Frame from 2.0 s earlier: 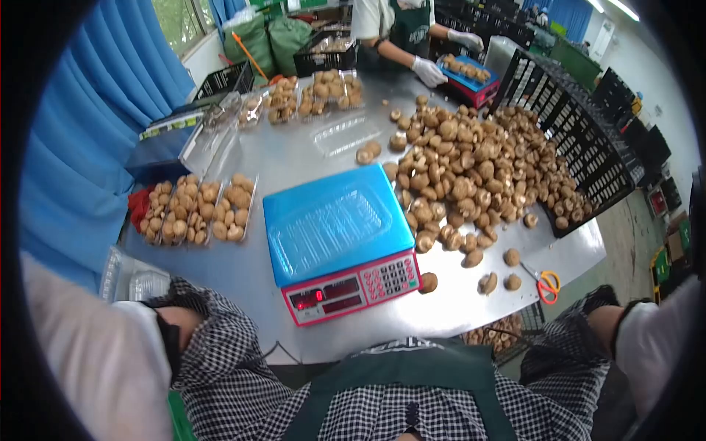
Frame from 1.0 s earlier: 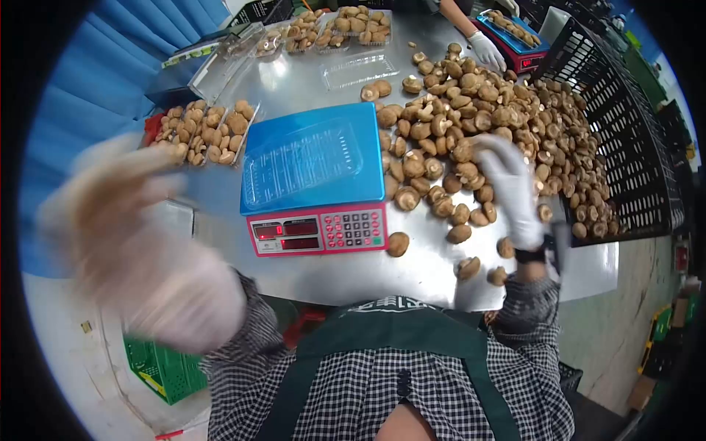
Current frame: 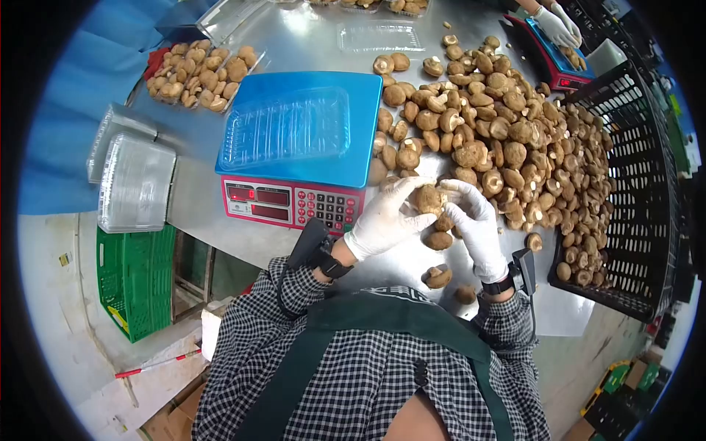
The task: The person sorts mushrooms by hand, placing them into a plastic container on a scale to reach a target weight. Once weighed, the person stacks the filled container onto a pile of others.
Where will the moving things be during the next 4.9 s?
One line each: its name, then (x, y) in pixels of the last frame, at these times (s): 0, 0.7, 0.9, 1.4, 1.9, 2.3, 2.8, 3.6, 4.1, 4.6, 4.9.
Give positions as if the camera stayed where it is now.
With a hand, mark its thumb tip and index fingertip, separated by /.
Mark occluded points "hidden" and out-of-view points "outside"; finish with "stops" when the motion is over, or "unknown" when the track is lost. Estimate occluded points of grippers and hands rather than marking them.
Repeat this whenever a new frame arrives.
rough brown mushroom: (427, 200) (400, 248) (407, 266) stops
brown mushroom: hidden (428, 202) (434, 224) (432, 233) (416, 228) (418, 224) (416, 235) (411, 254) hidden hidden hidden
brown mushroom: hidden hidden hidden hidden (433, 267) (450, 257) (468, 231) (470, 220) (508, 239) (514, 261) (480, 239)
brown mushroom: (439, 240) (439, 240) (439, 240) (439, 240) (439, 240) (439, 240) (439, 240) (431, 221) (430, 265) (427, 252) (427, 252)
left hand: (429, 219)/(428, 176) (397, 256)/(408, 230) (420, 238)/(426, 208) (416, 226)/(422, 233) (406, 243)/(406, 222) (420, 235)/(414, 211) (419, 283)/(432, 255) (426, 233)/(429, 208) (428, 275)/(441, 251) (462, 243)/(461, 217) (433, 238)/(436, 208)
right hand: (445, 205)/(443, 184) (430, 208)/(432, 194) (438, 239)/(442, 212) (432, 248)/(432, 221) (432, 281)/(435, 260) (451, 265)/(449, 246) (465, 232)/(465, 220) (480, 231)/(470, 214) (517, 255)/(500, 231) (517, 259)/(513, 247) (475, 249)/(479, 230)

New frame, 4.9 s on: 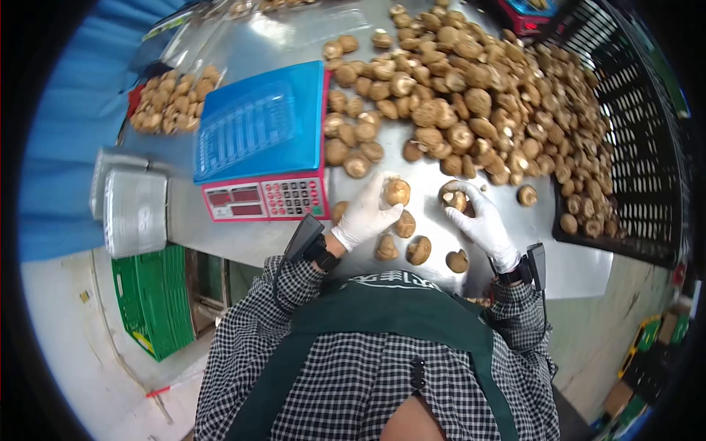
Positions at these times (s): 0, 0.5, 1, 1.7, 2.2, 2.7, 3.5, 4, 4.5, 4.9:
large round brown mushroom: hidden hidden (393, 179) (407, 196) (401, 186) (249, 115) (265, 135) stops
brown mushroom with white stem: hidden hidden hidden (441, 211) (434, 216) (288, 120) (241, 118) stops
speckled brown mushroom: hidden hidden hidden hidden hidden (310, 121) (271, 110) stops
light tan mushroom: hidden hidden hidden (391, 197) (382, 195) (234, 128) (242, 142) stops
left hand: (401, 207)/(398, 175) (365, 185)/(351, 167) (384, 188)/(378, 163) (412, 206)/(395, 187) (407, 207)/(397, 172) (253, 131)/(237, 104) (247, 140)/(235, 123) (243, 137)/(240, 136) (230, 146)/(230, 137) (220, 140)/(212, 129)
right hand: (449, 210)/(450, 190) (371, 159)/(383, 137) (416, 165)/(412, 153) (447, 225)/(449, 199) (439, 235)/(442, 204) (302, 140)/(291, 96) (283, 111)/(279, 85) (279, 95)/(284, 90) (276, 102)/(288, 94) (261, 64)/(265, 85)

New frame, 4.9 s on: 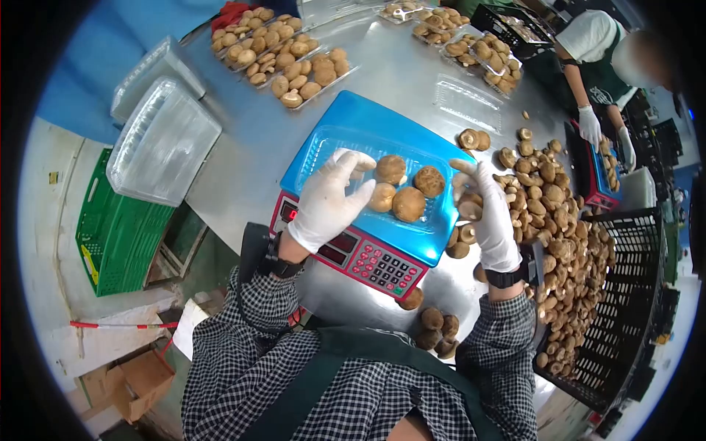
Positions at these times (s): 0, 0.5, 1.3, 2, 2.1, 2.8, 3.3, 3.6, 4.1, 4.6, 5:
small brown mushroom: (470, 207) (411, 196) (357, 164) (348, 166) stops
cracked-cap brown mushroom: hidden hidden hidden hidden hidden (518, 247) (509, 274) (450, 308) (445, 310) stops
left hand: (373, 185)/(371, 164) (415, 216)/(420, 175) (372, 181)/(365, 147) (363, 185)/(364, 158) (379, 197)/(389, 172) (466, 282)/(484, 260) (507, 286)/(508, 272) (450, 317)/(446, 291) (446, 314)/(448, 297) (453, 250)/(458, 237) (448, 248)/(452, 237)
right hand: (480, 163)/(451, 167) (502, 197)/(455, 186) (476, 242)/(479, 221) (458, 213)/(466, 191) (456, 217)/(466, 195) (538, 255)/(521, 239) (537, 296)/(523, 268) (455, 314)/(460, 296) (449, 247)/(462, 223) (470, 318)/(481, 309) (481, 316)/(489, 297)

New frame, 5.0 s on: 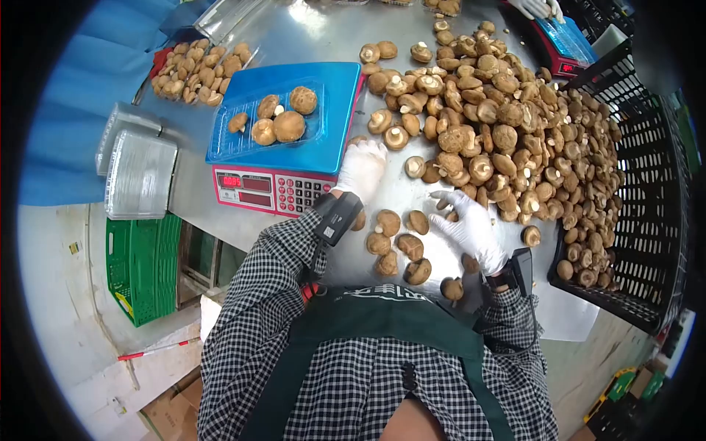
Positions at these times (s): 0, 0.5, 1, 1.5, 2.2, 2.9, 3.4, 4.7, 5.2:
dull brown mushroom: hidden (373, 194) (343, 195) (362, 179) (296, 184) (234, 128) (238, 137) stops
oval tan mushroom: hidden hidden hidden (416, 206) (376, 161) (285, 109) (250, 105) stops
left hand: (375, 159)/(377, 147) (371, 206)/(380, 185) (335, 199)/(357, 174) (385, 198)/(386, 148) (315, 190)/(302, 160) (244, 134)/(227, 109) (242, 149)/(228, 128) (223, 103)/(225, 96) (217, 107)/(213, 90)
right hand: (432, 219)/(436, 195) (430, 190)/(434, 169) (401, 164)/(404, 156) (415, 176)/(402, 167) (378, 169)/(377, 147) (264, 120)/(278, 98) (235, 115)/(240, 98) (410, 122)/(410, 114) (383, 122)/(391, 107)

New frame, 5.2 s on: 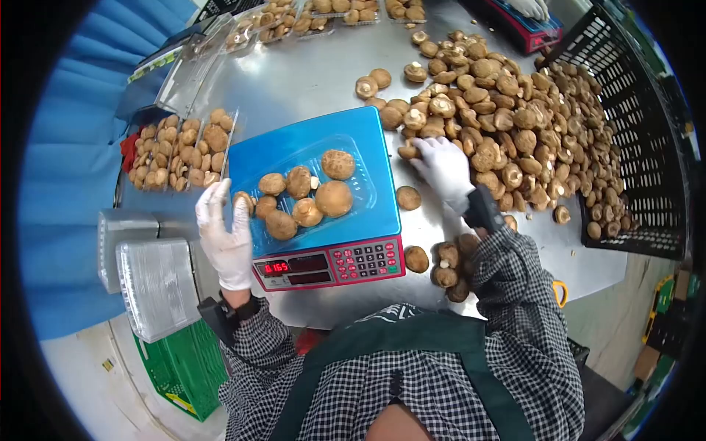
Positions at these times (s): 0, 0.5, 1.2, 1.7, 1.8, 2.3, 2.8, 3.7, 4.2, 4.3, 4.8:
round tan mushroom: hidden hidden (433, 167) (448, 217) (446, 228) (332, 245) (252, 235) stops
large smooth brown mushroom: hidden hidden hidden hidden hidden hidden hidden hidden hidden (431, 131) (507, 153)
large cracked-cap mushroom: (410, 151) (469, 187) (496, 261) hidden hidden hidden hidden hidden hidden hidden (497, 258)
left hand: (241, 201)/(227, 181) (455, 218)/(453, 178) (436, 176)/(429, 148) (439, 212)/(448, 204) (444, 228)/(450, 215) (333, 250)/(321, 224) (253, 239)/(235, 230) (257, 220)/(241, 192) (254, 209)/(237, 177) (301, 193)/(288, 155) (409, 131)/(413, 107)
right hand: (414, 160)/(417, 143) (484, 191)/(467, 181) (503, 261)/(494, 250) (473, 256)/(470, 228) (473, 255)/(472, 226) (476, 256)/(479, 231) (459, 245)/(457, 226) (429, 229)/(431, 214) (427, 140)/(433, 122) (430, 138)/(438, 122) (511, 173)/(498, 133)

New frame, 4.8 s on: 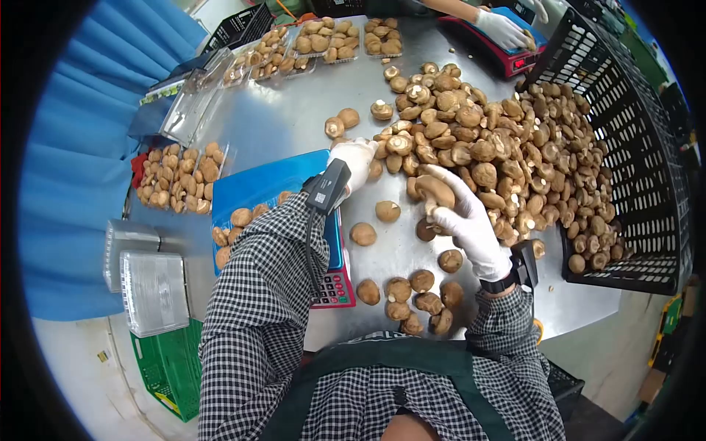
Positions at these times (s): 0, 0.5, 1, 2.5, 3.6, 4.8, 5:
large smooth brown mushroom: (435, 192) (426, 211) (359, 268) (282, 204) (275, 211) stops
brown mushroom: hidden (400, 219) (371, 292) (256, 230) (270, 236) (333, 255) (349, 263)
left hand: (366, 169)/(372, 145) (413, 209)/(416, 190) (329, 248)/(385, 262) (266, 230)/(252, 215) (278, 244)/(266, 212) (256, 303)/(257, 288) (208, 273)/(205, 261)
right hand: (433, 213)/(429, 171) (424, 235)/(441, 168) (389, 310)/(376, 244) (285, 215)/(279, 191) (309, 228)/(312, 204) (338, 250)/(328, 236) (348, 242)/(336, 248)

